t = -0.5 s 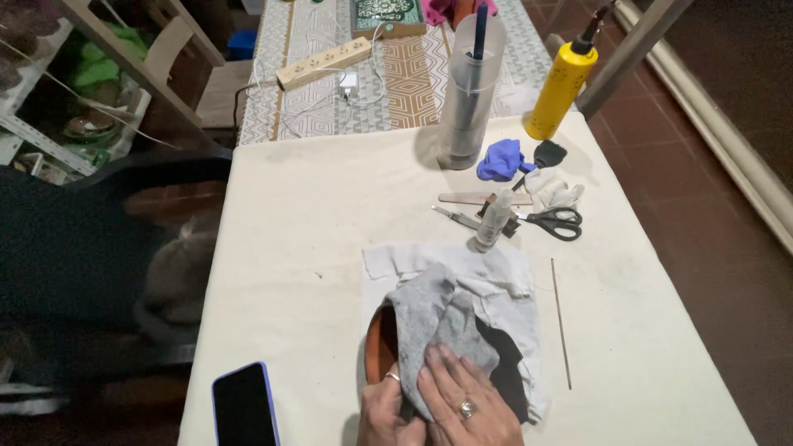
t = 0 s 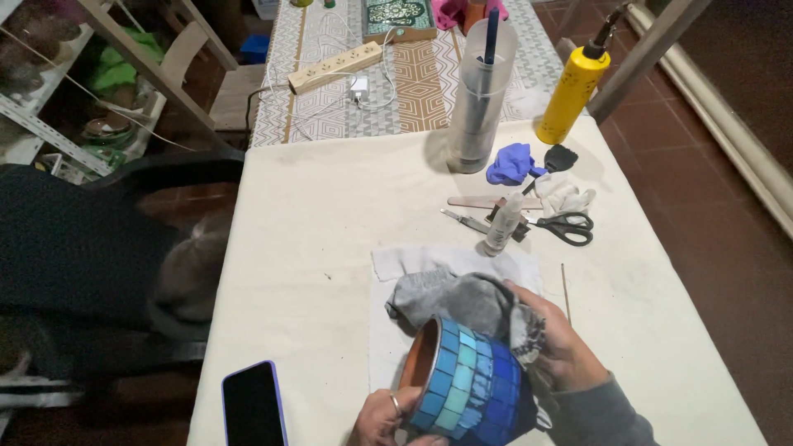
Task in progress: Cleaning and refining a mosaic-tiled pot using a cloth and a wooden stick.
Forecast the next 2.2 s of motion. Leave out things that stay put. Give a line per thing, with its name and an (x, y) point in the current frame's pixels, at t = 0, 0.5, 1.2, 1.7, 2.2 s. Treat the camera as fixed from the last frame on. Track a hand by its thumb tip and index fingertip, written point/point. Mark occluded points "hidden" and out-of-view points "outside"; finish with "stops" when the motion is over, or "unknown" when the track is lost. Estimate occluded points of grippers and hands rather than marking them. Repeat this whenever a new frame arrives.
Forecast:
blue mosaic-tiled terracotta pot: (461, 382) (439, 366) (418, 349) (416, 343) (413, 339)
grey and black cloth: (471, 310) (490, 323) (514, 369) (487, 370) (478, 365)
left hand: (447, 441)/(448, 397) (416, 419)/(418, 375) (379, 365)/(398, 325) (387, 380)/(413, 352) (387, 380)/(420, 395)
right hand: (508, 287)/(489, 292) (533, 326)/(519, 315) (519, 348)/(508, 347) (439, 421)/(436, 401) (451, 418)/(435, 399)

